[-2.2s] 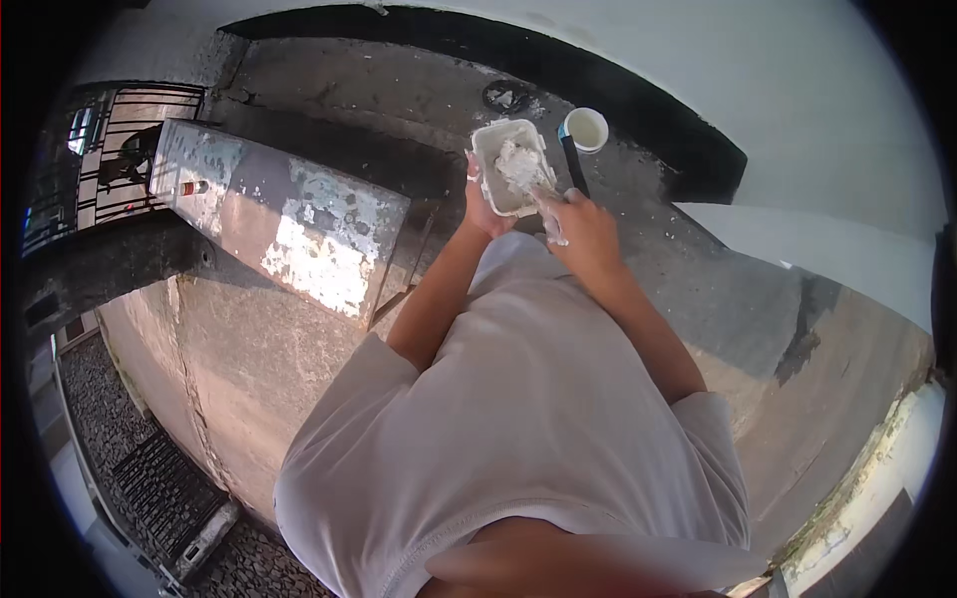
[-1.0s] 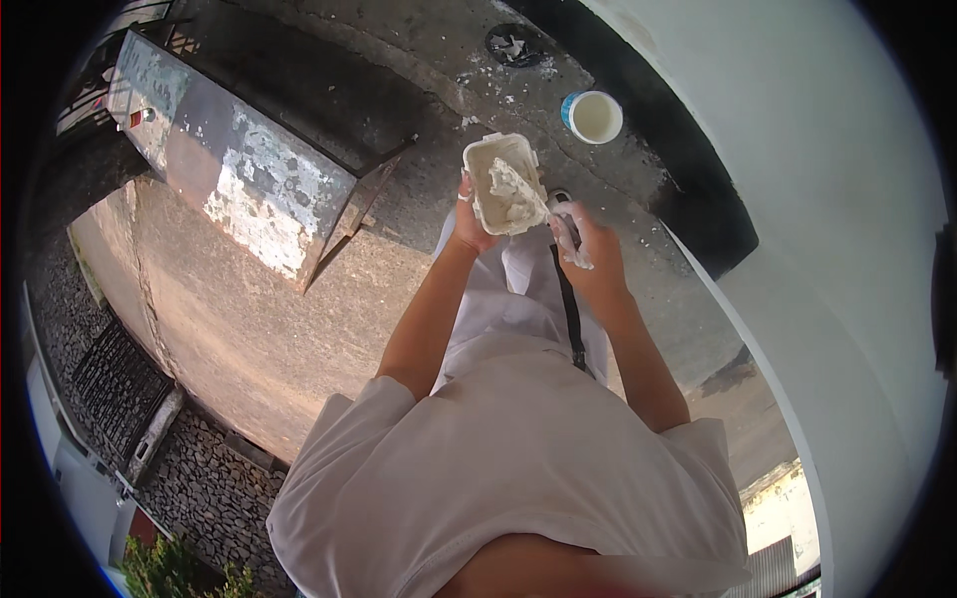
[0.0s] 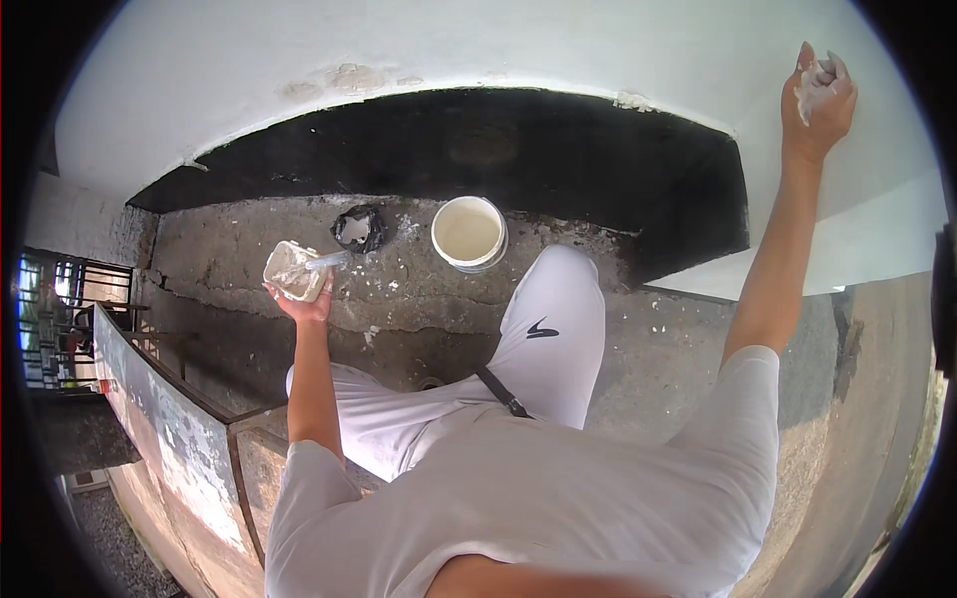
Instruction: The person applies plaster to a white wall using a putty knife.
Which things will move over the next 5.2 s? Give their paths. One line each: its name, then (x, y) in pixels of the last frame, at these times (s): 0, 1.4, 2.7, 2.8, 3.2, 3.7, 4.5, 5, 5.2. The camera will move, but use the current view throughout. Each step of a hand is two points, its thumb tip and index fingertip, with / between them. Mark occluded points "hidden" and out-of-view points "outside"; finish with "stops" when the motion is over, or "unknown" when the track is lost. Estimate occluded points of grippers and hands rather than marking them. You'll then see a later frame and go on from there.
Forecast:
white rectangular plaster tub: (296, 271) (341, 281) (377, 278) (377, 275) (384, 264) (392, 263) (397, 260) stops
putty knife with blue-gray handle: (311, 266) (364, 283) (398, 291) (398, 289) (410, 275) (415, 272) (422, 270) stops
white bucket with blue label: (470, 233) (489, 243) (436, 222) (430, 220) (416, 217) stops
left hand: (264, 282)/(288, 253) (310, 288)/(342, 262) (347, 273)/(380, 259) (347, 271)/(383, 256) (354, 262)/(392, 246) (364, 257)/(401, 244) (369, 253)/(407, 241) stops
right hand: (783, 42)/(794, 41) (499, 257)/(522, 266) (463, 219)/(470, 227) (456, 217)/(466, 225) (434, 218)/(450, 221) (419, 224)/(434, 222) stops

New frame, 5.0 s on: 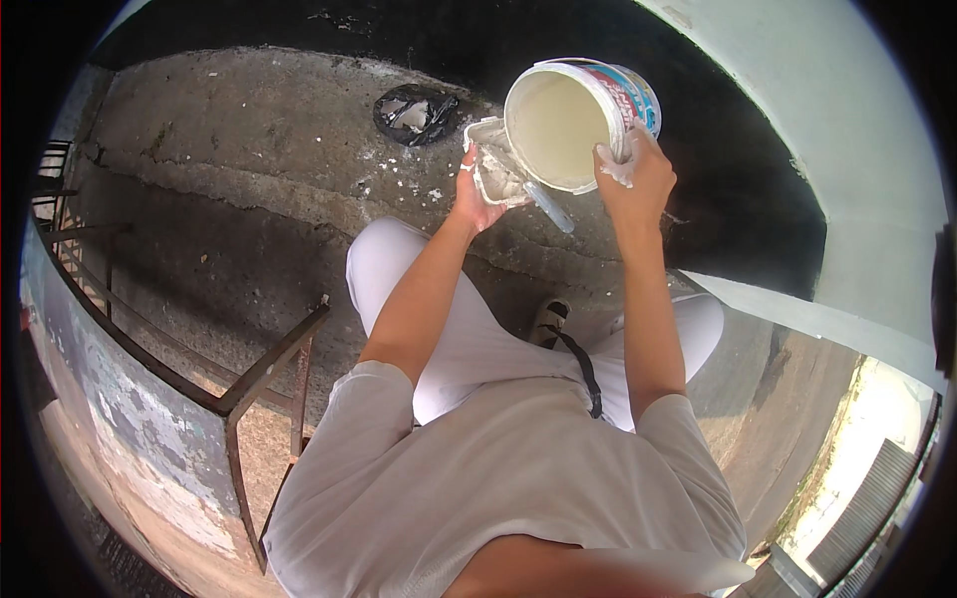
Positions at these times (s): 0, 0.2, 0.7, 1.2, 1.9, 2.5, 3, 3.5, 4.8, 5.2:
white rectangular plaster tub: (495, 161) (499, 161) (485, 154) (457, 165) (456, 207) (437, 221) (447, 207) (461, 132) hidden hidden
putty knife with blue-gray handle: (529, 188) (530, 188) (521, 182) (497, 190) (499, 225) (477, 237) (489, 228) (550, 173) hidden hidden
white bucket with blue label: (579, 126) (581, 126) (580, 148) (558, 177) (595, 176) stops
left hand: (469, 141)/(511, 143) (473, 141)/(514, 143) (445, 144)/(491, 133) (416, 160)/(460, 139) (430, 184)/(466, 186) (422, 194)/(445, 206) (430, 183)/(456, 191) (409, 139)/(457, 96) unknown
right hand: (603, 147)/(626, 151) (606, 146)/(629, 152) (613, 167)/(610, 175) (576, 205)/(580, 212) (515, 250)/(511, 224) (491, 259)/(489, 239) (500, 252)/(501, 230) (584, 210)/(575, 173) unknown

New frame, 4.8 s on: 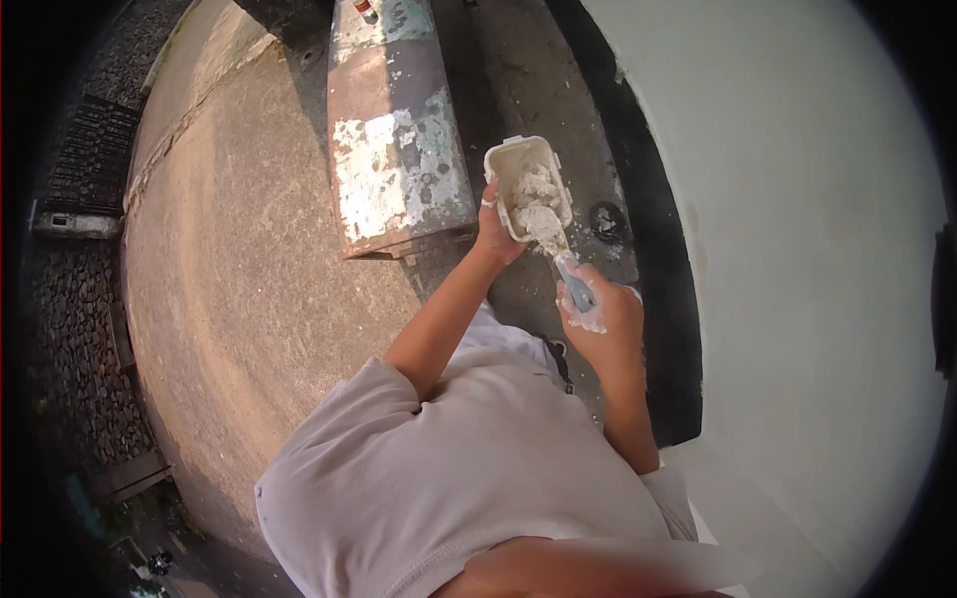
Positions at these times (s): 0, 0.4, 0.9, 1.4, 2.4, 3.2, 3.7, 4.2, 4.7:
white rectangular plaster tub: (528, 187) (495, 141) (497, 118) (508, 141) (544, 182) (599, 215) (583, 224) (550, 236) (466, 258)
putty knife with blue-gray handle: (559, 256) (505, 201) (508, 163) (499, 179) (547, 223) (611, 278) (620, 274) (609, 311) (526, 328)
left hand: (490, 176)/(535, 165) (457, 127)/(511, 123) (458, 102)/(516, 99) (470, 120)/(522, 122) (518, 142)/(568, 165) (578, 176)/(617, 194) (546, 194)/(594, 202) (515, 206)/(561, 210) (425, 236)/(485, 230)
right hand: (562, 292)/(568, 267) (502, 235)/(511, 217) (509, 181)/(518, 176) (497, 202)/(506, 180) (536, 247)/(555, 225) (602, 304)/(614, 271) (623, 277)/(622, 267) (611, 318)/(615, 315) (524, 349)/(539, 331)

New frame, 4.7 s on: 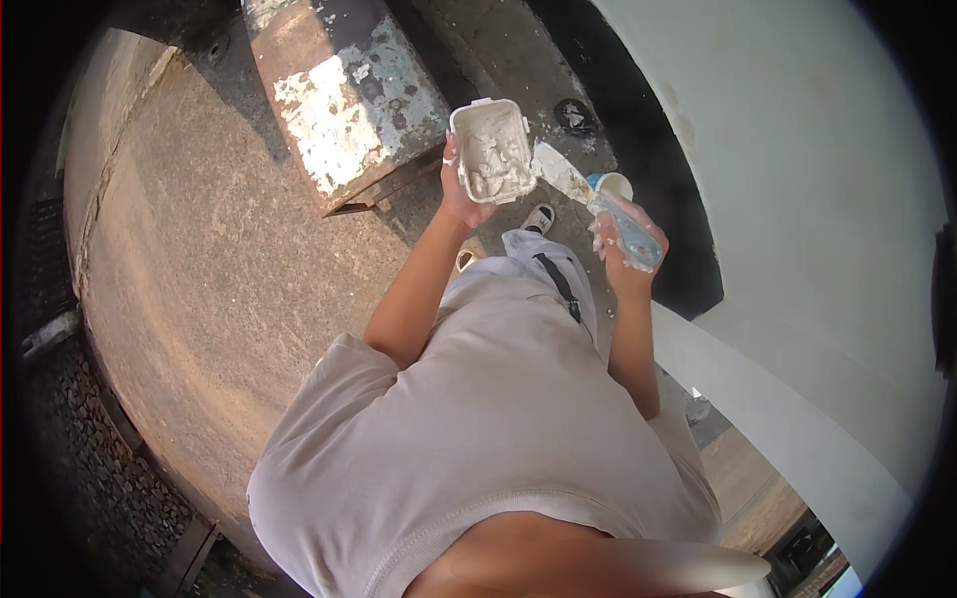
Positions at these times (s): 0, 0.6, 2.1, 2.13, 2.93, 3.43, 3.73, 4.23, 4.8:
white rectangular plaster tub: (492, 149) (433, 167) (580, 116) (580, 115) (560, 92) (586, 104) (580, 113) (571, 105) (589, 123)
putty knife with blue-gray handle: (591, 197) (490, 248) (639, 164) (639, 163) (682, 178) (672, 163) (631, 176) (690, 166) (665, 152)
left hand: (443, 133)/(500, 119) (384, 155)/(445, 138) (551, 113)/(570, 90) (552, 112)/(571, 89) (518, 96)/(553, 62) (548, 93)/(581, 79) (541, 104)/(579, 87) (533, 97)/(569, 80) (563, 106)/(582, 101)
right hand: (594, 219)/(605, 198) (510, 277)/(484, 253) (654, 166)/(647, 164) (654, 165)/(647, 163) (696, 175)/(688, 173) (666, 197)/(679, 164) (630, 212)/(636, 181) (693, 191)/(697, 165) (674, 167)/(673, 151)

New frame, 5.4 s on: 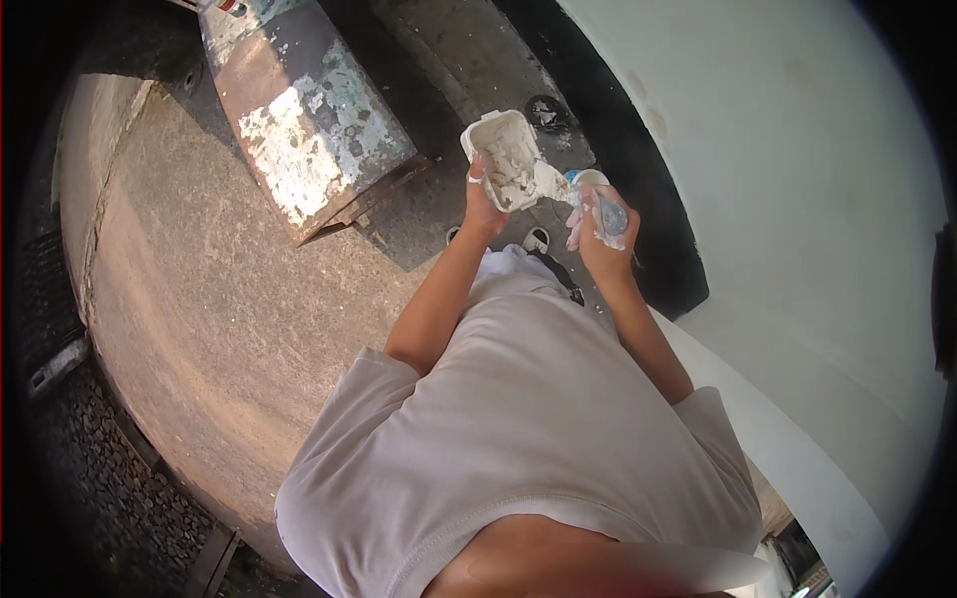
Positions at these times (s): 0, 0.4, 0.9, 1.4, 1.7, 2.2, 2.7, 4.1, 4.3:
white rectangular plaster tub: (504, 158) (496, 156) (482, 144) (490, 144) (480, 149) (476, 148) (473, 147) (466, 145) (459, 141)
putty knife with blue-gray handle: (573, 194) (555, 198) (540, 201) (503, 192) (525, 184) (489, 197) (488, 214) (483, 198) (473, 217)
left hand: (474, 155)/(499, 138) (471, 155)/(493, 134) (463, 147)/(469, 127) (448, 135)/(488, 119) (434, 141)/(480, 124) (431, 142)/(480, 127) (430, 132)/(481, 120) (420, 130)/(474, 115) (413, 129)/(472, 114)
right hand: (577, 193)/(573, 198) (564, 191)/(557, 199) (554, 192)/(544, 197) (504, 220)/(504, 188) (528, 223)/(523, 186) (506, 225)/(493, 191) (504, 260)/(471, 216) (480, 234)/(481, 198) (471, 267)/(465, 233)

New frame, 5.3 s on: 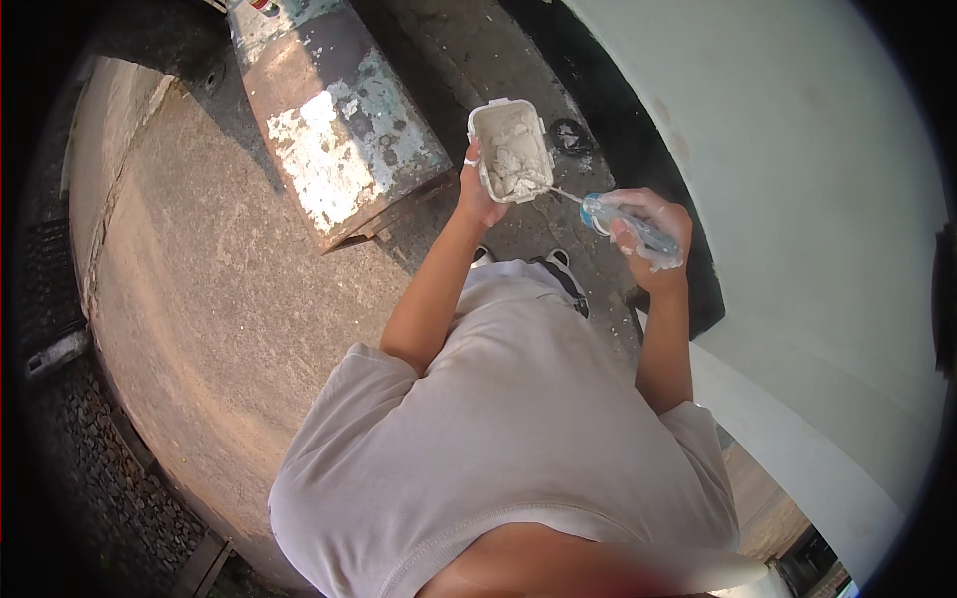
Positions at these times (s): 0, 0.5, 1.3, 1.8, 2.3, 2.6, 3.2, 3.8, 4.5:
white rectangular plaster tub: (510, 149) (509, 149) (505, 151) (506, 147) (516, 148) (515, 152) (529, 152) (593, 198) (624, 216)
putty knife with blue-gray handle: (586, 205) (581, 224) (574, 206) (573, 212) (574, 193) (569, 200) (601, 182) (664, 239) (677, 265)
left hand: (469, 133)/(514, 120) (466, 134)/(517, 117) (463, 138)/(507, 122) (466, 131)/(510, 116) (477, 129)/(526, 119) (473, 134)/(520, 119) (495, 123)/(538, 111) (565, 181)/(588, 167) (605, 209)/(616, 189)
right hand: (599, 218)/(603, 203) (595, 253)/(593, 229) (580, 226)/(591, 211) (581, 233)/(583, 213) (576, 221)/(582, 202) (570, 222)/(579, 206) (600, 195)/(607, 180) (665, 257)/(675, 234) (683, 282)/(687, 264)

